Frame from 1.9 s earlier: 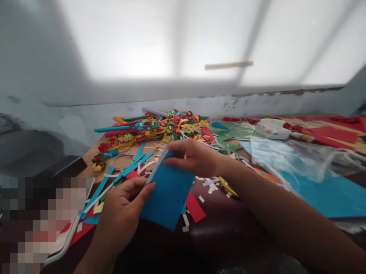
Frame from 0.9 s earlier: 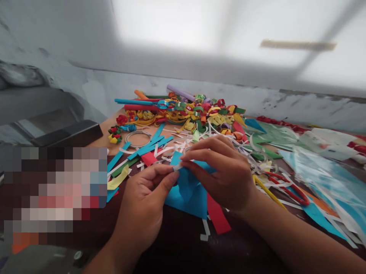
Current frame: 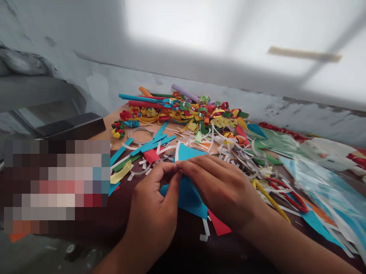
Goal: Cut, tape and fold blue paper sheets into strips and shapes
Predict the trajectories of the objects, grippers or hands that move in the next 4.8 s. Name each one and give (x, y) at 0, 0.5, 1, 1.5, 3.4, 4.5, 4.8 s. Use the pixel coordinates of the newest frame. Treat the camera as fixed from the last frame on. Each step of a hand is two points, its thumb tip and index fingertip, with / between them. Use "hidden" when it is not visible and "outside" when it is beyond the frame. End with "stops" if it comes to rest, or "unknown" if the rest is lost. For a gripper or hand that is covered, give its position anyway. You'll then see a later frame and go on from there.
blue paper sheet: (186, 184) (186, 185) (189, 185) (190, 185) (179, 215) (181, 202) (180, 205)
left hand: (180, 171)/(184, 168) (183, 173)/(185, 171) (183, 173)/(189, 171) (183, 174)/(189, 172) (145, 193)/(143, 195) (159, 210)/(154, 222) (158, 213)/(153, 225)
right hand: (185, 173)/(177, 169) (184, 172)/(176, 169) (184, 171)/(178, 173) (183, 172)/(177, 173) (235, 131)/(245, 142) (194, 215)/(197, 231) (195, 220)/(198, 235)

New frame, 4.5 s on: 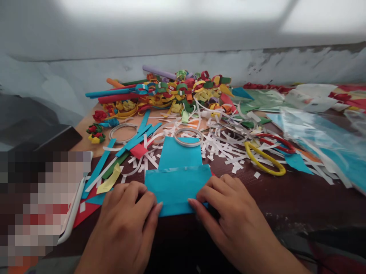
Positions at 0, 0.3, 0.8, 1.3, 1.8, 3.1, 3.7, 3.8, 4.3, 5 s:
blue paper sheet: (178, 190) (178, 192) (179, 192) (179, 190) (179, 189) (181, 182) (174, 180) stops
left hand: (157, 204)/(156, 216) (157, 207)/(156, 219) (154, 213)/(148, 214) (182, 240)/(191, 210) (159, 226)/(166, 211) (156, 228)/(175, 205) (162, 187)/(161, 198) (162, 187)/(160, 198) (165, 201)/(173, 201) (152, 188)/(146, 194)
right hand: (192, 197)/(199, 210) (194, 201)/(200, 213) (201, 200)/(204, 210) (213, 199)/(213, 208) (196, 217)/(189, 209) (191, 226)/(177, 203) (184, 186)/(189, 194) (186, 183)/(192, 193) (184, 198)/(184, 202) (198, 183)/(207, 188)

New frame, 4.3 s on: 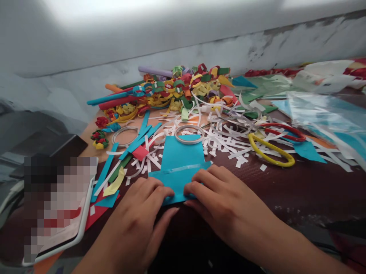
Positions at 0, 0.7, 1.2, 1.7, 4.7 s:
blue paper sheet: (179, 183) (179, 181) (176, 177) (176, 191) (186, 193)
left hand: (168, 200)/(176, 200) (155, 189)/(150, 195) (161, 192)/(164, 195) (156, 202)/(155, 208) (175, 226)/(189, 207)
right hand: (187, 196)/(188, 200) (202, 180)/(210, 185) (186, 188)/(193, 189) (194, 181)/(203, 188) (223, 198)/(208, 193)

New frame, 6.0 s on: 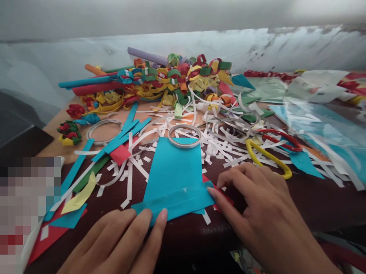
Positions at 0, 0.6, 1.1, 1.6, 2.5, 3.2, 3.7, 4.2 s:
blue paper sheet: (174, 203) (171, 200) (176, 195) (172, 198) (173, 192) (170, 167) (187, 169) (192, 164)
red paper rectangle: (214, 194) (214, 194) (214, 194) (207, 176) (187, 130) (233, 105) (226, 118) (226, 118)
right hand: (210, 187)/(217, 195) (198, 195)/(202, 200) (198, 188)/(199, 180) (191, 230)/(186, 190) (188, 143)/(183, 146) (200, 132)/(211, 90) (210, 127)/(197, 144) unknown

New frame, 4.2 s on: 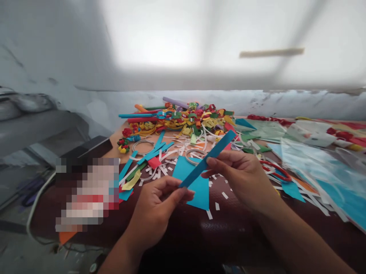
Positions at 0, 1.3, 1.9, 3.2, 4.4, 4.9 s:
blue paper sheet: (194, 186) (194, 165) (190, 177) (199, 232) (209, 210) (213, 208)
thin white tape roll: (194, 155) hidden hidden (199, 147) (192, 133) (194, 129)
left hand: (190, 188)/(189, 193) (191, 176)/(184, 177) (166, 146)/(160, 141) (206, 221)/(201, 224) (202, 176)/(197, 188) (198, 180)/(200, 187)
right hand: (205, 161)/(205, 163) (201, 157)/(187, 149) (193, 161)/(191, 149) (200, 151)/(199, 151) (196, 140)/(192, 134) (195, 141)/(197, 135)

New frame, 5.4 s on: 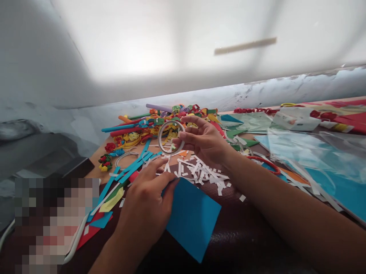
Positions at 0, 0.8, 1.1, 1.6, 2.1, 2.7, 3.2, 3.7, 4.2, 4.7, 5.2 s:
blue paper sheet: (190, 217) (188, 199) (183, 184) (183, 188) (175, 182) (174, 184) (171, 186) (171, 189) (170, 192) (164, 181) (162, 184)
thin white tape roll: (172, 137) (178, 131) (169, 143) (168, 143) (178, 155) (172, 179) (173, 179) (174, 181) (174, 182) (170, 170) (173, 164)
left hand: (174, 180)/(179, 182) (166, 173)/(170, 171) (163, 172)/(168, 168) (165, 172)/(167, 176) (159, 167)/(156, 169) (157, 168)/(159, 165) (160, 169)/(164, 162) (159, 171)/(165, 164) (159, 172)/(166, 167) (140, 167)/(148, 167) (142, 168)/(151, 165)
right hand: (176, 135)/(179, 124) (175, 143)/(179, 131) (173, 150)/(174, 142) (171, 155)/(177, 149) (171, 149)/(165, 148) (156, 172)/(154, 156) (165, 170)/(156, 150) (164, 170)/(156, 151) (163, 173)/(154, 152) (157, 163)/(160, 164) (156, 164)/(161, 168)

